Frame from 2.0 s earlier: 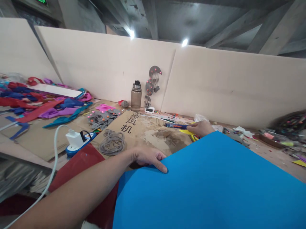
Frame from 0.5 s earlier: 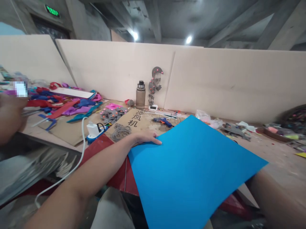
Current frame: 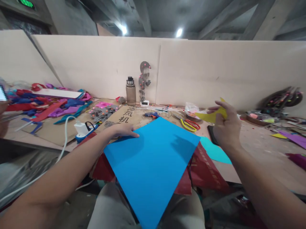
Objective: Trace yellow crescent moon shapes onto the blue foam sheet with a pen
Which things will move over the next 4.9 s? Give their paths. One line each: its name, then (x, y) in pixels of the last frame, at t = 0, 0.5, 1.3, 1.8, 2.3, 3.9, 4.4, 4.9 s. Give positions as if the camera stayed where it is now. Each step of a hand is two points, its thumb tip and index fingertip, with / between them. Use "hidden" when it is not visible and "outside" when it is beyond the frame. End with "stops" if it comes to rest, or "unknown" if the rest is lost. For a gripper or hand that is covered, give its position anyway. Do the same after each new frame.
blue foam sheet: (152, 162) (144, 174) (147, 178) (149, 176) (148, 173) (139, 177) (151, 174) hidden
yellow crescent moon template: (213, 116) (171, 133) (175, 129) (178, 127) (186, 126) (207, 180) (218, 172) (226, 168)
left hand: (139, 137)/(132, 137) (133, 147)/(118, 145) (155, 144)/(150, 135) (153, 136)/(148, 125) (157, 135)/(150, 127) (140, 126)/(138, 124) (140, 128)/(139, 127) unknown
right hand: (215, 117)/(214, 103) (171, 129)/(166, 125) unknown

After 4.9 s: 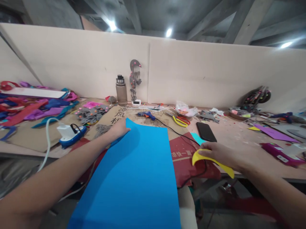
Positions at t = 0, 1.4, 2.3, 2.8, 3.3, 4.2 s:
blue foam sheet: hidden (135, 169) (135, 170) (134, 175) (141, 176) (145, 164)
yellow crescent moon template: (212, 160) (136, 128) (138, 129) stops
right hand: (197, 152)/(199, 154) (139, 129)/(139, 127) (139, 131)/(139, 127) (139, 130)/(139, 128) (137, 160)/(134, 146) (142, 130)/(143, 127)

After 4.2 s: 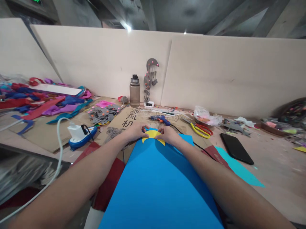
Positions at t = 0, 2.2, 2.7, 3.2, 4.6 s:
left hand: (149, 136)/(149, 130) (146, 135)/(146, 137) (146, 132)/(146, 134) (152, 139)/(153, 141) (154, 139)/(152, 142)

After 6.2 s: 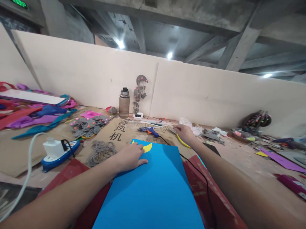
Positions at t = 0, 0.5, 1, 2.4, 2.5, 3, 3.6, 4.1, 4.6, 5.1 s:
white pen with red cap: hidden hidden (178, 124) (151, 135) (153, 134) (155, 132) (159, 133) (162, 136) (165, 134) (162, 135)
right hand: (175, 129)/(173, 131) (189, 124)/(186, 123) (180, 127)/(178, 126) (149, 132)/(149, 134) (151, 131)/(148, 132) (156, 129)/(152, 131) (153, 130)/(154, 133) (155, 135)/(155, 140) (157, 134)/(156, 139) (156, 137)/(156, 142)

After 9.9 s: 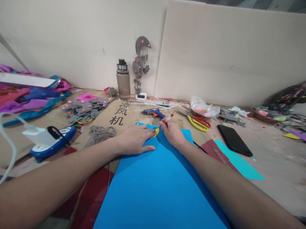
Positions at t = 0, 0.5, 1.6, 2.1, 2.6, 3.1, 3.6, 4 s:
right hand: (161, 122)/(160, 126) (161, 122)/(160, 125) (160, 122)/(160, 126) (160, 123)/(160, 126) (159, 123)/(160, 127) (158, 124)/(159, 128) (156, 125)/(158, 130) (155, 126)/(156, 131)

